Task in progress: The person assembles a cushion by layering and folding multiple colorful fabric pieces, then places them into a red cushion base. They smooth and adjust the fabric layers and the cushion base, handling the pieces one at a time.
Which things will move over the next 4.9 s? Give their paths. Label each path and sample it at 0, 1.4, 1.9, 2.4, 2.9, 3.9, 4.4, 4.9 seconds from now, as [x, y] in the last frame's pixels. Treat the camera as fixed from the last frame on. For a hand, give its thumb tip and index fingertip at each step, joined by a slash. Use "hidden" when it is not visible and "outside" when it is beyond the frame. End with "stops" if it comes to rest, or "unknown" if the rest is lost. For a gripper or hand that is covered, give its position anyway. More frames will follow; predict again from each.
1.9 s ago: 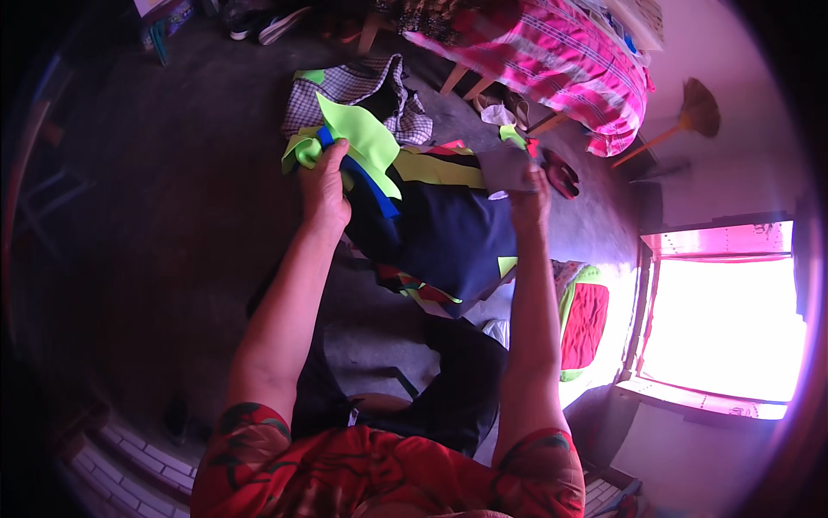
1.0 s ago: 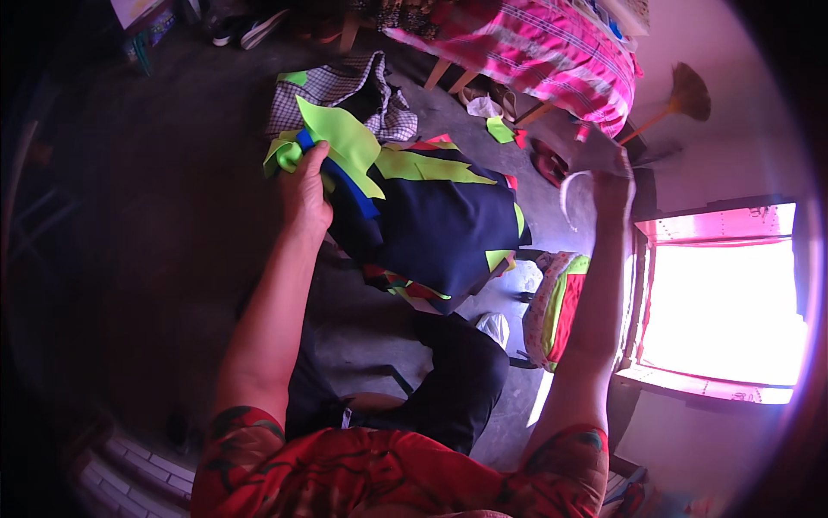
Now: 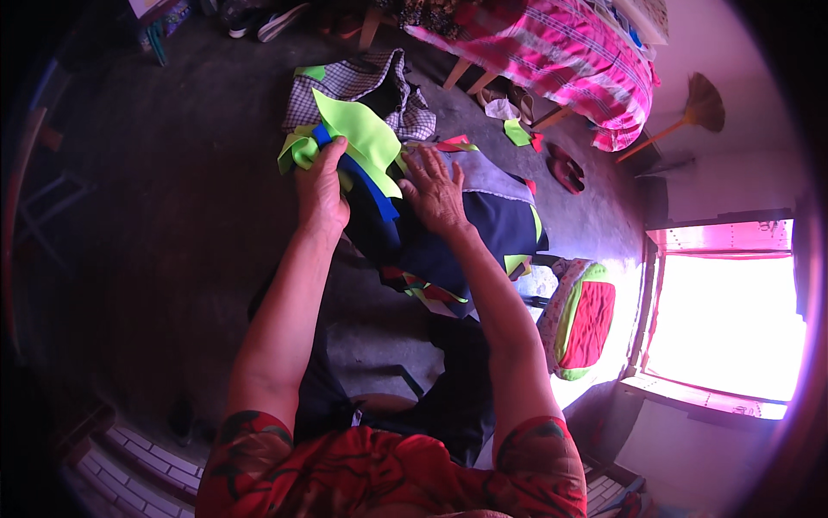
neon green fabric piece: [364, 136] [464, 211] [472, 211] [476, 193] [532, 231] [511, 247] [509, 233] [531, 246]
blue fabric piece: [369, 185] [435, 228] [433, 231] [436, 219] [450, 207] [444, 200] [446, 202] [456, 206]
dark navy fabric piece: [371, 227] [425, 269] [421, 276] [424, 273] [417, 275] [410, 270] [413, 272] [416, 276]
large neon green fabric piece: [299, 150] hidden [400, 169] [409, 163] [400, 163] [389, 157] [392, 159] [407, 164]
left hand: [344, 139]/[333, 129] [438, 170]/[438, 158] [445, 185]/[440, 168] [450, 184]/[448, 165] [443, 180]/[435, 163] [435, 176]/[420, 146] [436, 174]/[429, 160] [449, 186]/[443, 169]
right hand: [402, 186]/[407, 157] [576, 474]/[561, 480] [583, 429]/[564, 431] [484, 231]/[475, 229] [538, 230]/[538, 224] [530, 259]/[543, 245] [490, 251]/[503, 236] [483, 230]/[494, 210]

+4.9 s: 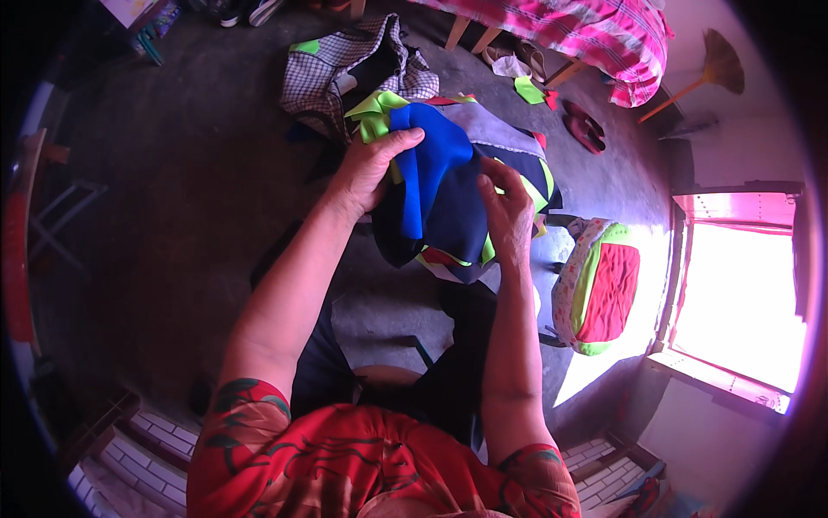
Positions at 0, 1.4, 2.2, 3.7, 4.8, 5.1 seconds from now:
blue fabric piece: [432, 153] [467, 189] [560, 178] [537, 176] stops
dark navy fabric piece: [395, 233] [424, 229] [414, 199] [419, 213] [427, 219] [428, 219]
large neon green fabric piece: [375, 114] [415, 138] [387, 124] [407, 128] [414, 140] [408, 137]
left hand: [421, 132]/[419, 116] [453, 184]/[439, 146] [423, 156]/[414, 124] [435, 166]/[431, 128] [401, 115]/[413, 109] [392, 109]/[403, 103]
right hand: [474, 182]/[488, 160] [500, 174]/[473, 164] [588, 190]/[584, 180] [474, 188]/[468, 171] [445, 189]/[436, 182] [455, 188]/[439, 182]

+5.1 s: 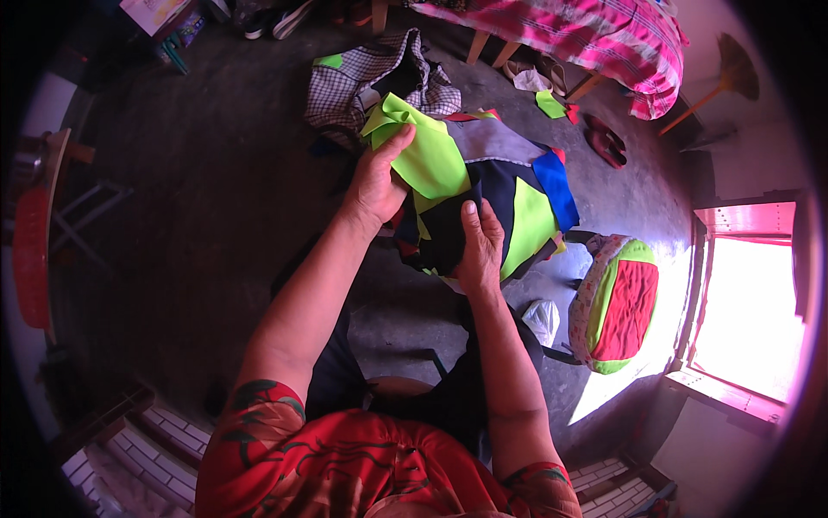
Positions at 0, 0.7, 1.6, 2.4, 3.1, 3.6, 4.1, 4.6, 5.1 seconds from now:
dark navy fabric piece: [444, 233] [481, 210] [466, 200] [446, 130] [472, 176] [462, 159] [454, 66] [470, 126] [500, 138]
large neon green fabric piece: [424, 153] [398, 152] [352, 136] [330, 127] [349, 129] [345, 129] [332, 125] [334, 126] [343, 127]
left hand: [408, 126]/[420, 119] [373, 116]/[402, 114] [323, 106]/[347, 103] [297, 103]/[323, 97] [314, 102]/[336, 98] [311, 102]/[333, 100] [296, 103]/[324, 98] [299, 102]/[324, 96] [313, 99]/[330, 97]
right hand: [471, 203]/[456, 197] [541, 200]/[518, 176] [537, 199]/[520, 182] [529, 139]/[504, 113] [518, 219]/[521, 209] [488, 210]/[493, 197] [509, 6]/[504, 3] [546, 97]/[540, 89] [577, 131]/[582, 121]

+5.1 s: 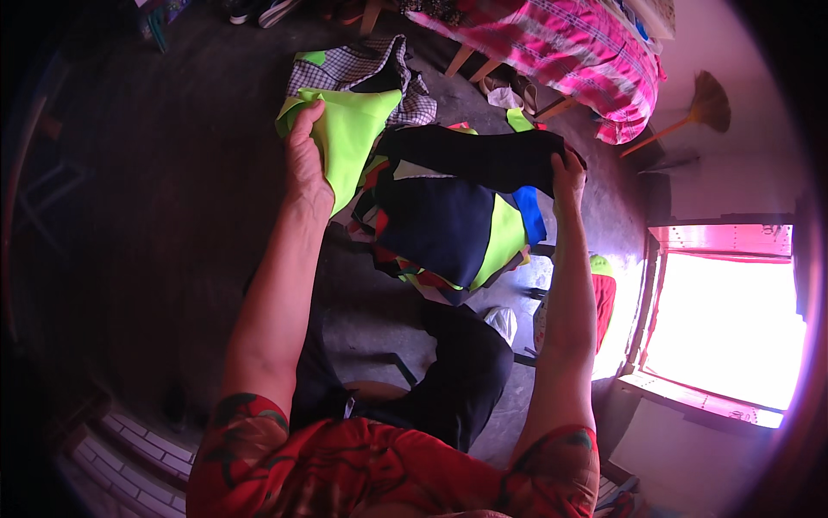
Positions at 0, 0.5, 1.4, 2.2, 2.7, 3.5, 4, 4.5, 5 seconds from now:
dark navy fabric piece: [481, 155] [461, 154] [523, 177] stops
neon green fabric piece: hidden hidden hidden hidden hidden hidden [467, 155] [471, 143] [481, 194]
neon green fabric piece: hidden hidden hidden hidden hidden [440, 191] [433, 195] [428, 173] [407, 200]
small neon green fabric piece: hidden hidden hidden hidden hidden [443, 270] [469, 260] [483, 259] [491, 261]
large neon green fabric piece: [348, 132] [356, 135] [439, 185] [497, 211] [489, 213] [486, 211] [497, 214] [508, 232] [517, 236]
left hand: [324, 99]/[338, 99] [330, 102]/[356, 105] [439, 165]/[438, 153] [471, 221]/[478, 202] [469, 211]/[476, 184] [442, 169]/[438, 160] [422, 155]/[421, 140] [424, 145]/[426, 128] [401, 168]/[406, 156]
right hand: [553, 155]/[558, 146] [482, 191]/[503, 162] [435, 243]/[471, 199] [474, 232]/[479, 217] [497, 224]/[479, 208] [484, 219]/[474, 206] [518, 223]/[510, 215] [542, 231]/[532, 224] [549, 234]/[540, 227]

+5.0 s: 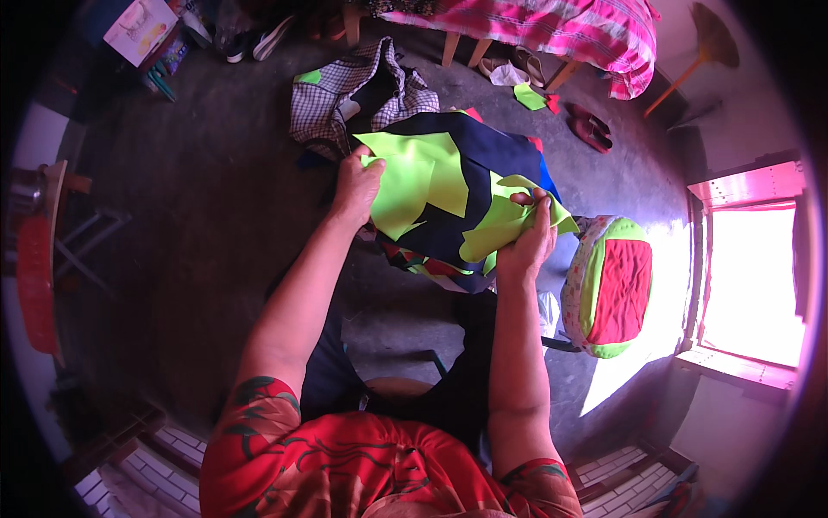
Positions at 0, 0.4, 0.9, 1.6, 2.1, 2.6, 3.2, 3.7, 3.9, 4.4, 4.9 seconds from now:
neon green fabric piece: [440, 166] [406, 163] stops
neon green fabric piece: [399, 192] [377, 179] [439, 213] [438, 235] [474, 176] [464, 202] [452, 221] [438, 233] stops
small neon green fabric piece: [492, 238] [490, 237] [516, 234] [501, 237] [523, 235] [519, 235] [499, 237] [474, 247] [466, 247] [474, 203] [522, 187]
large neon green fabric piece: [515, 207] [513, 208] [536, 212] [519, 208] [548, 215] [543, 213] [516, 206] [480, 210] [466, 206] [431, 171] [414, 168]
left hand: [385, 162]/[389, 149] [364, 154]/[363, 138] [436, 177]/[440, 171] [427, 216]/[427, 194] [454, 186]/[456, 174] [458, 233]/[457, 236] [462, 263]/[455, 281] [456, 204]/[472, 212] [458, 209]/[468, 198] [421, 169]/[421, 156] [398, 150]/[389, 137]
right hand: [550, 200]/[539, 194] [550, 198]/[539, 192] [577, 203]/[564, 194] [562, 196]/[549, 187] [589, 210]/[578, 200] [583, 206]/[570, 196] [563, 196]/[549, 185] [534, 189]/[520, 184] [516, 190]/[499, 184] [524, 188]/[515, 180] [555, 194]/[544, 181]

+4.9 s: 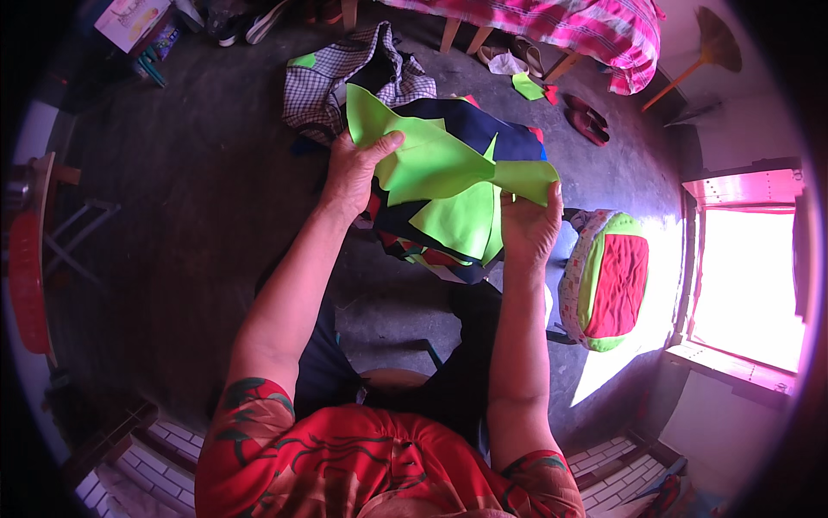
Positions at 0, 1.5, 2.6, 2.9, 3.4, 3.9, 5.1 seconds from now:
small neon green fabric piece: [525, 179] [514, 193] [506, 207] hidden hidden hidden hidden
large neon green fabric piece: [417, 155] [393, 148] [425, 177] [431, 177] stops
left hand: [401, 136]/[392, 123] [378, 122]/[368, 109] [390, 161]/[371, 146] [390, 175]/[375, 151] [409, 226]/[413, 196] [419, 203]/[420, 185] [434, 216]/[442, 190]
right hand: [560, 187]/[549, 174] [469, 204]/[490, 210] [519, 172]/[535, 152] [473, 172]/[493, 142] [429, 180]/[451, 147] [427, 163]/[452, 135] [346, 257]/[348, 234]

